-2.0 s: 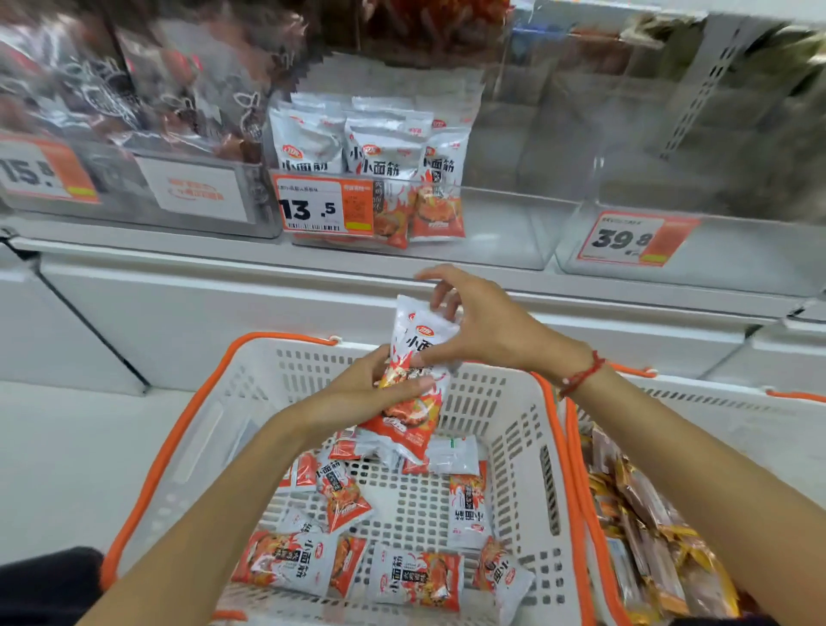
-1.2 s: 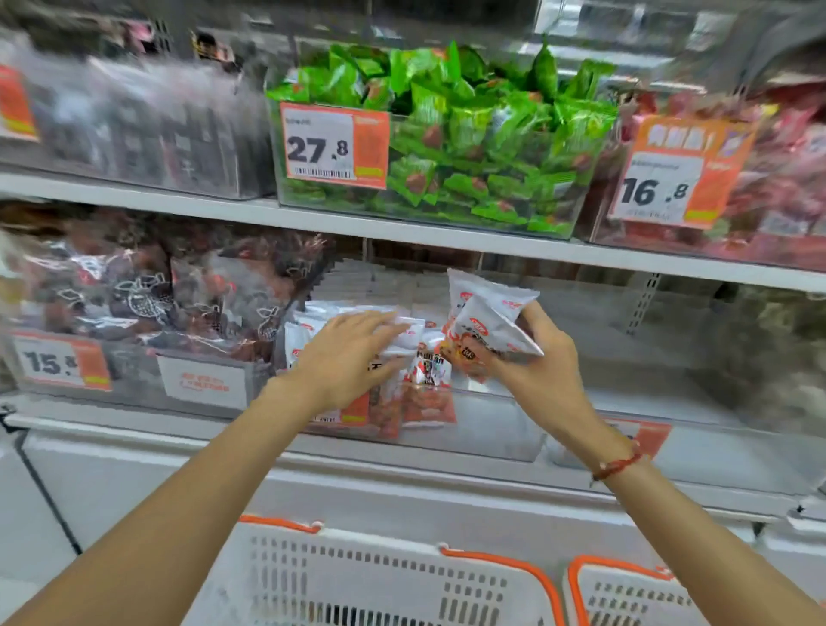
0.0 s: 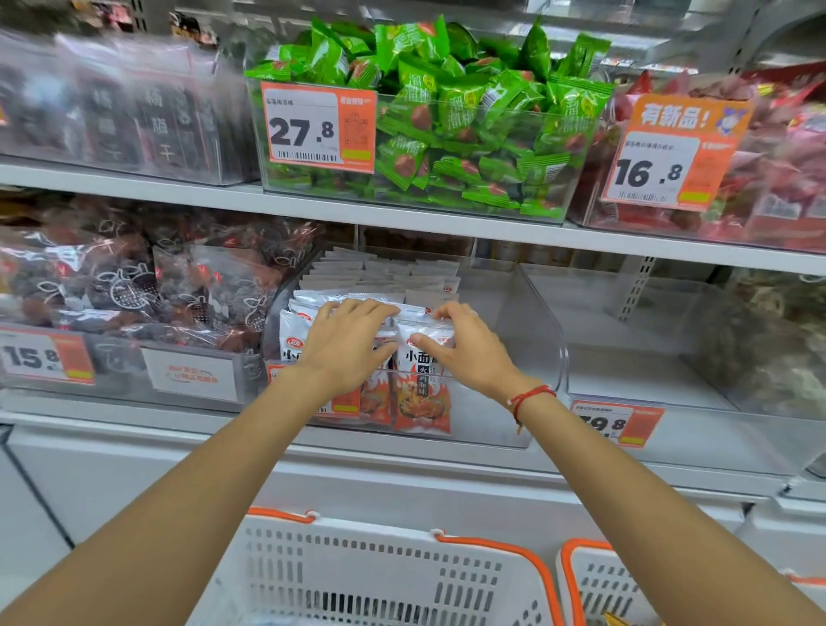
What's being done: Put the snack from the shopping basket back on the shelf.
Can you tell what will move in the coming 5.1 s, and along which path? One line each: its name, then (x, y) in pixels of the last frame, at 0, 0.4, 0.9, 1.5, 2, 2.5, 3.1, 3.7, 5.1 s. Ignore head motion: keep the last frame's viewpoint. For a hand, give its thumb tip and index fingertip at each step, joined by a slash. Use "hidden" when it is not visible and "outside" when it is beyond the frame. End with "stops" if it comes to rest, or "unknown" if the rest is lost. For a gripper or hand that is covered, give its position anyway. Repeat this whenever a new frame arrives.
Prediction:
white and orange snack packet: outside outside outside outside outside outside outside outside (418, 469)
white and orange snack packet: outside outside outside outside outside outside outside outside (432, 474)
white and orange snack packet: outside outside outside outside outside outside outside outside (447, 478)
left hand: (398, 338)/(398, 302) (346, 436)/(356, 419) outside outside outside outside (328, 618)/outside outside (444, 441)/(451, 416)
right hand: (411, 334)/(430, 317) (450, 411)/(447, 363) outside outside outside outside outside outside (447, 497)/(446, 440)

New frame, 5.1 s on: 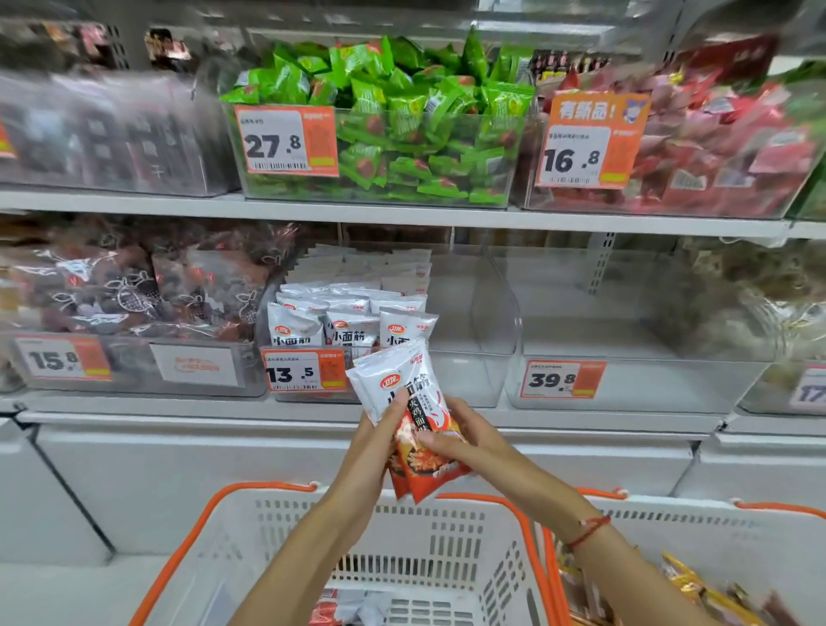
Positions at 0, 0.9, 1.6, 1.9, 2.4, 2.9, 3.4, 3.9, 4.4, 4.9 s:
white and orange snack packet: (398, 426) (468, 321) (436, 281) (443, 286) (436, 286) (440, 291) (445, 292) stops
white and orange snack packet: (405, 423) (468, 339) (447, 291) (449, 293) (440, 293) (447, 299) (451, 295) (453, 297) (448, 296) (447, 294)
white and orange snack packet: (413, 421) (473, 348) (447, 294) (449, 295) (440, 295) (447, 300) (451, 297) (452, 299) (444, 294) (444, 295)
left hand: (412, 395)/(421, 377) (479, 328)/(489, 302) (412, 314)/(399, 307) stops
right hand: (415, 437)/(419, 398) (446, 368)/(450, 323) (440, 296)/(460, 275) (437, 298)/(458, 281) (441, 288)/(455, 237) (446, 282)/(449, 262) (448, 268)/(452, 232) (432, 281)/(422, 256) (435, 281)/(437, 269) (442, 270)/(446, 258)

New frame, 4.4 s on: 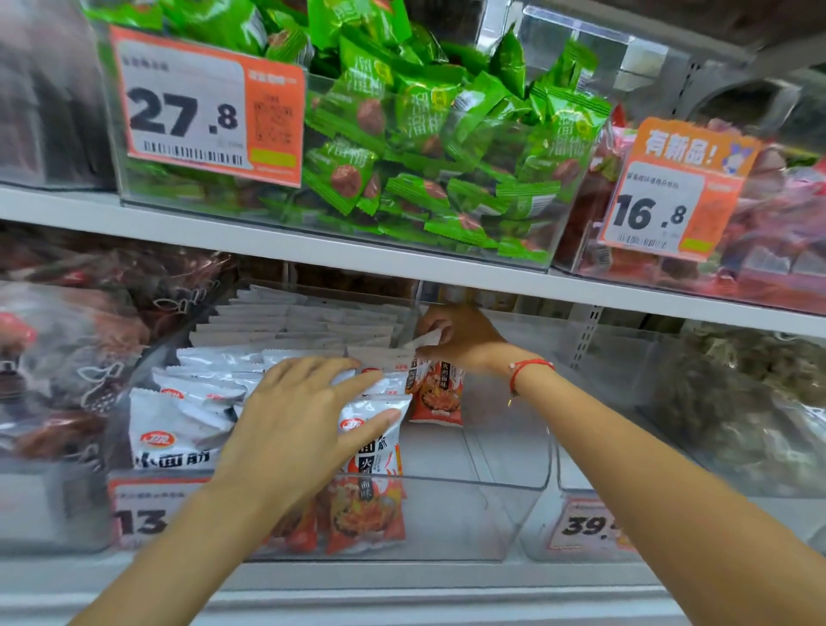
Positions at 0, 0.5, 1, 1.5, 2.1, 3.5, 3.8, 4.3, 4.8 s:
white and orange snack packet: (426, 372) (426, 372) (446, 381) (432, 401) (427, 398) (439, 377) (443, 386) stops
left hand: (389, 410)/(368, 386) (390, 411)/(369, 388) (391, 408)/(372, 382) (389, 413)/(370, 385) (391, 410)/(369, 389) (388, 410)/(366, 386) (397, 409)/(367, 368) outside outside
right hand: (414, 351)/(417, 336) (426, 338)/(429, 321) (448, 345)/(451, 330) (431, 366)/(449, 316) (425, 342)/(452, 287) (445, 355)/(449, 318) (462, 404)/(453, 368) outside outside

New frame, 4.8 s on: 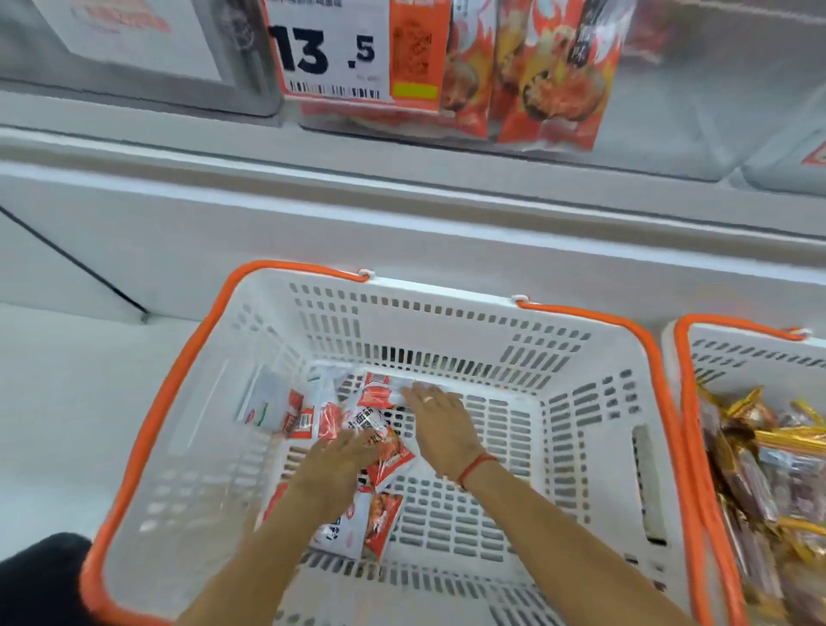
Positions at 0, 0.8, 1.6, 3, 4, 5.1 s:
white and orange snack packet: (377, 443) (448, 432) (605, 382) hidden outside hidden
white and orange snack packet: (387, 391) (487, 410) (568, 351) outside outside outside
left hand: (347, 468)/(386, 433) (465, 425)/(444, 430) (574, 273)/(590, 303) outside outside (384, 376)/(393, 373)
right hand: (430, 423)/(408, 380) (503, 411)/(483, 406) (568, 306)/(582, 250) (806, 24)/outside outside (519, 396)/(506, 383)

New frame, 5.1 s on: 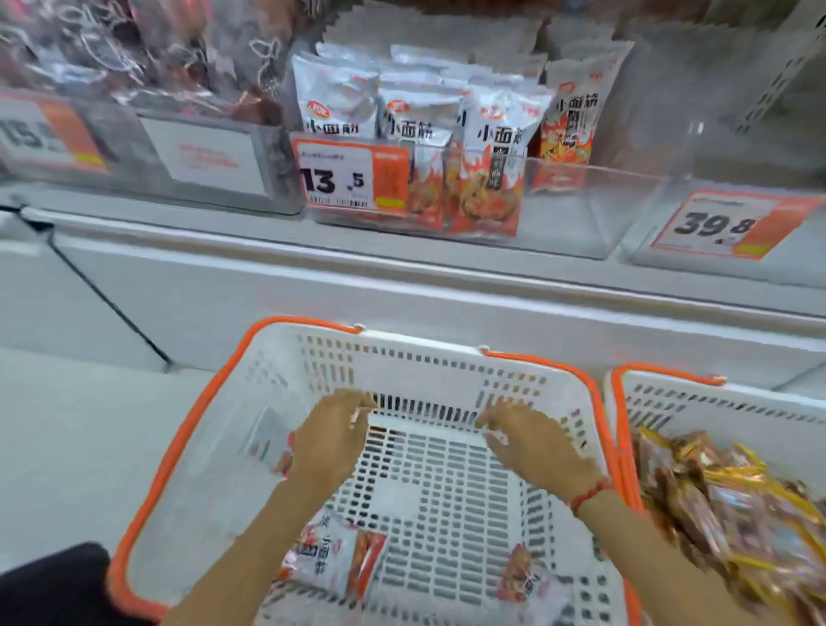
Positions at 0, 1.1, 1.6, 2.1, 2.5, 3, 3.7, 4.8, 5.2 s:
white and orange snack packet: (533, 583) (451, 426) (481, 399) (504, 305) (699, 18) (601, 127) (575, 137) stops
white and orange snack packet: (319, 555) (413, 406) (416, 380) (501, 300) outside (612, 108) (604, 100) hidden hidden
white and orange snack packet: (316, 466) (316, 466) (316, 466) (316, 466) hidden hidden hidden (288, 422) (264, 415)
left hand: (370, 408)/(378, 408) (429, 363)/(444, 379) (412, 356)/(429, 367) (509, 318)/(503, 271) (688, 67)/outside (607, 140)/(583, 74) (618, 67)/outside (211, 395)/(202, 374) (300, 407)/(324, 422)
right hand: (484, 428)/(475, 419) (435, 432)/(434, 383) (485, 380)/(481, 378) (505, 263)/(532, 193) (603, 221)/(697, 80) (605, 210)/(731, 60) (603, 210)/(707, 81) (320, 440)/(323, 424) (318, 420)/(316, 436)

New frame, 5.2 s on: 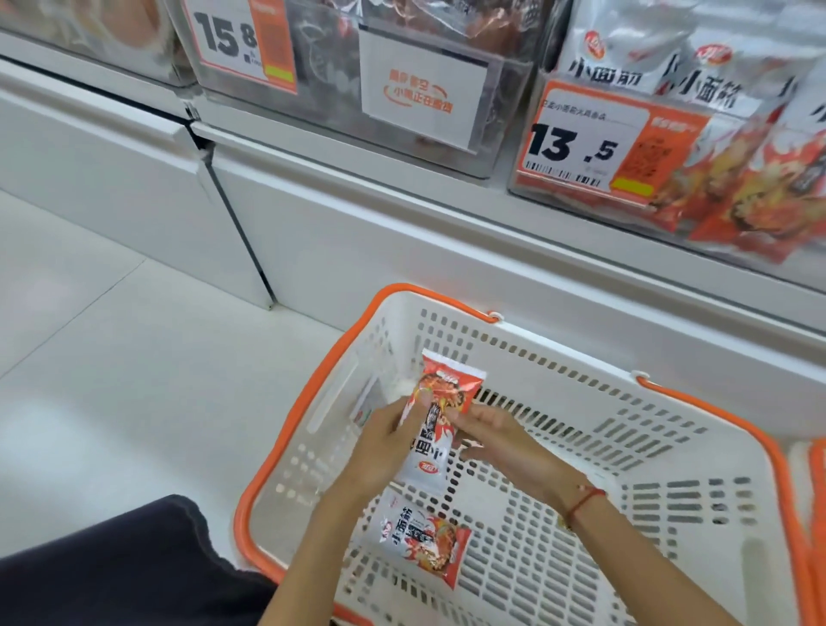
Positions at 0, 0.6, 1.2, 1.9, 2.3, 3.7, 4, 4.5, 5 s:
white and orange snack packet: (421, 537) (410, 548) (506, 403) (340, 345) (368, 352) outside outside outside outside
white and orange snack packet: (439, 416) (421, 420) (446, 428) (332, 343) (360, 352) outside outside outside outside
white and orange snack packet: (369, 403) (369, 403) (369, 403) (384, 415) (415, 402) outside outside outside outside
left hand: (432, 394)/(450, 414) (431, 461)/(426, 420) (436, 397)/(436, 400) (352, 311)/(338, 300) (370, 313)/(364, 307) outside outside outside outside
right hand: (445, 411)/(436, 426) (432, 556)/(434, 532) (525, 425)/(507, 396) (392, 427)/(403, 399) (417, 419)/(411, 414) outside outside outside outside

